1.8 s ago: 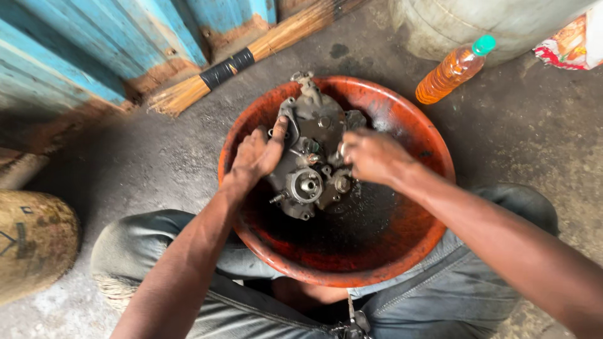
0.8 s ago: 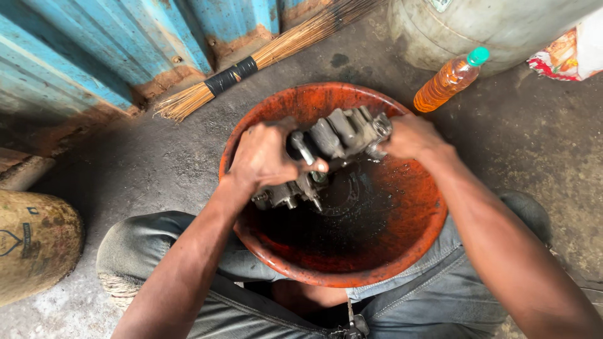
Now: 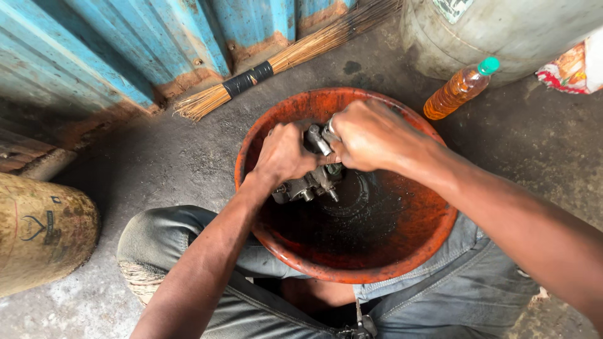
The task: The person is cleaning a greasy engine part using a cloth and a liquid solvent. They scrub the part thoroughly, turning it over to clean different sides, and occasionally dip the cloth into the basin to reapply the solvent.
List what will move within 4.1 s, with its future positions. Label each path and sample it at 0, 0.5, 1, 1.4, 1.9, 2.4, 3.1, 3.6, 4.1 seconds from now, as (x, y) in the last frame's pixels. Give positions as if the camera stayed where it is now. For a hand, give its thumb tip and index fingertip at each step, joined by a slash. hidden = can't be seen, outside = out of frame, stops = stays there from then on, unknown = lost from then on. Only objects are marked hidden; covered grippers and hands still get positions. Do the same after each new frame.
greasy metal engine casing: (316, 165) (319, 162) (320, 163) (321, 162) (326, 165) (326, 163) (337, 150) (338, 155) (328, 143)
small dirty gray cloth: (332, 131) (333, 117) (334, 123) (341, 132) (340, 121) (347, 132) (384, 165) (366, 157) (354, 151)
left hand: (338, 160)/(319, 133) (339, 162)/(321, 147) (338, 158)/(319, 146) (336, 157)/(322, 142) (336, 162)/(325, 146) (337, 156)/(326, 141) (329, 160)/(323, 143) (334, 175)/(317, 128) (331, 152)/(305, 129)
right hand: (343, 142)/(351, 141) (343, 129)/(351, 132) (345, 131)/(355, 134) (344, 134)/(351, 132) (347, 129)/(350, 127) (352, 135)/(365, 138) (386, 168)/(389, 166) (387, 142)/(395, 127) (363, 162)/(365, 158)

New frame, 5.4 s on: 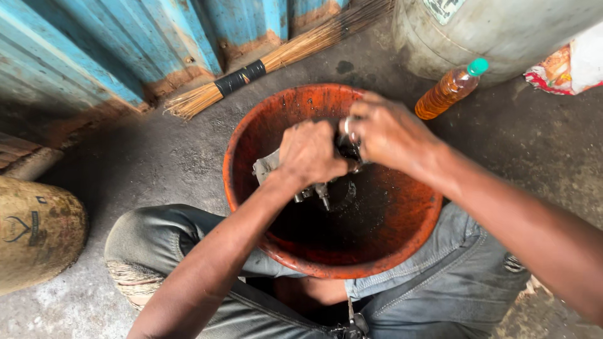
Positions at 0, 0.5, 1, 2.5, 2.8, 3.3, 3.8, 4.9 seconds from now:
greasy metal engine casing: (320, 169) (319, 169) (319, 172) (315, 182) (312, 168) (327, 170) (331, 168) (335, 174)
small dirty gray cloth: (347, 137) (349, 148) (349, 154) (365, 113) (362, 129) (348, 104) (353, 114) (358, 146)
left hand: (352, 164)/(328, 144) (349, 166)/(324, 151) (348, 161)/(325, 147) (296, 146)/(328, 143) (283, 126)/(321, 122) (328, 127)/(333, 131) (326, 136)/(339, 106) (330, 134)/(331, 122)
right hand: (368, 142)/(350, 135) (370, 138)/(347, 139) (371, 146)/(355, 144) (361, 119)/(360, 111) (366, 143)/(365, 135) (350, 118)/(350, 106) (358, 126)/(354, 115) (355, 158)/(353, 146)

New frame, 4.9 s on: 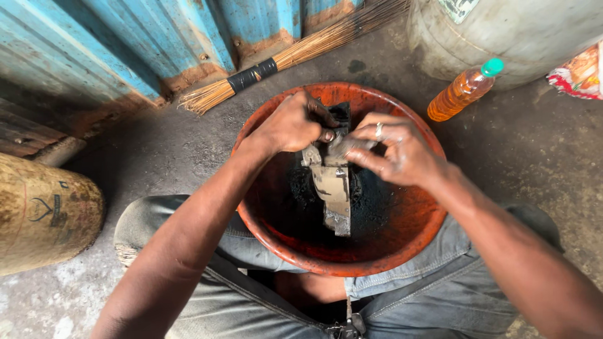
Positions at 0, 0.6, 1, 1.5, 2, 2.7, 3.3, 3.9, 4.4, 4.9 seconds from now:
greasy metal engine casing: (331, 173) (328, 171) (330, 173) (329, 172) (330, 171) (326, 168) (308, 169) (320, 162) stops
small dirty gray cloth: (351, 145) (353, 131) (355, 139) (353, 134) (356, 129) (371, 114) (363, 140) (353, 115) (338, 111) (348, 128)
left hand: (326, 133)/(329, 120) (312, 129)/(323, 118) (316, 133)/(333, 125) (316, 133)/(331, 128) (316, 132)/(333, 125) (337, 153)/(302, 117) (307, 167)/(318, 107) (331, 158)/(305, 130) (327, 146)/(315, 126) (334, 156)/(318, 124)
right hand: (346, 157)/(346, 145) (356, 143)/(358, 126) (352, 143)/(352, 128) (352, 141)/(355, 127) (352, 144)/(356, 129) (372, 123)/(370, 117) (369, 158)/(374, 152) (348, 123)/(345, 118) (334, 124)/(340, 118) (334, 125)/(341, 118)

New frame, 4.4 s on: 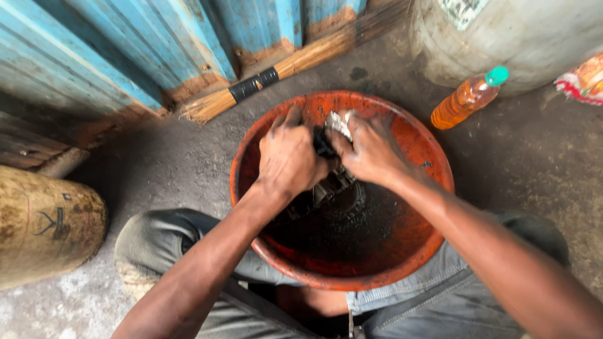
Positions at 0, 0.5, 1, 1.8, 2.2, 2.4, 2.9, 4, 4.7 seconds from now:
small dirty gray cloth: (339, 124) (350, 142) (338, 127) (384, 122) (364, 145) (378, 132) (340, 151) stops
left hand: (328, 159)/(316, 139) (335, 169)/(319, 137) (330, 161)/(324, 129) (311, 188)/(325, 154) (313, 199)/(322, 159) (322, 189)/(328, 142) (331, 174)/(336, 136) (326, 172)/(333, 138) (329, 171)/(331, 126)
right hand: (335, 137)/(341, 130) (335, 139)/(342, 132) (336, 137)/(347, 130) (377, 127)/(384, 117) (371, 154)/(365, 152) (376, 143)/(381, 136) (338, 154)/(347, 138) (340, 154)/(344, 138) (339, 146)/(345, 126)

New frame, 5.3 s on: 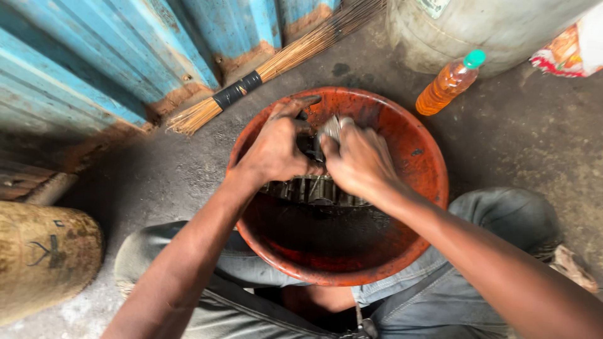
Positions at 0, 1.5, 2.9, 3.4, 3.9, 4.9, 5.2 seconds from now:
greasy metal engine casing: (314, 175) (329, 171) (312, 174) stops
small dirty gray cloth: (332, 130) (358, 128) (343, 146) (338, 132) (339, 137) (344, 136) (340, 139)
left hand: (321, 171)/(314, 126) (318, 137)/(313, 131) (326, 174)/(311, 121) stops
right hand: (327, 138)/(341, 138) (362, 139)/(362, 131) (347, 153)/(357, 154) (342, 149)/(355, 142) (343, 153)/(353, 139) (339, 144)/(344, 137) (341, 155)/(344, 145)

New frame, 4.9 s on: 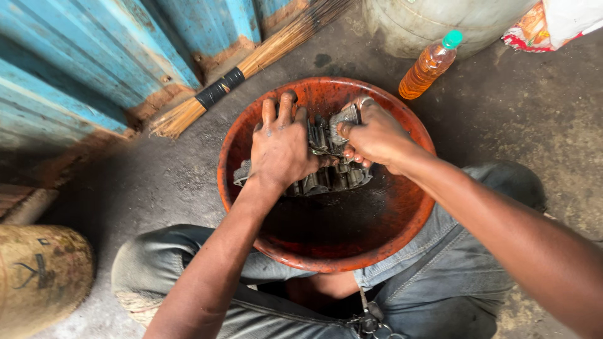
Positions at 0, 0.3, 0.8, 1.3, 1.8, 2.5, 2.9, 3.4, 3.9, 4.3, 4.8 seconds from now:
greasy metal engine casing: (311, 162) (314, 163) (315, 164) (323, 164) stops
small dirty gray cloth: (344, 123) (340, 127) (340, 124) (349, 108) (351, 124) (366, 153) (370, 151) (364, 136) (373, 151) (347, 133) (363, 136)
left hand: (327, 163)/(303, 111) (326, 160)/(304, 118) (328, 165)/(303, 115) (323, 177)/(308, 126) (297, 172)/(306, 129) (325, 166)/(301, 116) (329, 152)/(305, 115) (323, 145)/(300, 113) (325, 162)/(296, 111) (328, 156)/(308, 112) (339, 150)/(309, 111)
right hand: (339, 132)/(344, 125) (342, 143)/(344, 133) (339, 139)/(341, 127) (346, 114)/(345, 110) (367, 132)/(361, 126) (383, 150)/(358, 149) (388, 145)/(363, 144) (385, 136)/(363, 132) (374, 156)/(376, 149) (354, 140)/(356, 134) (362, 142)/(374, 139)

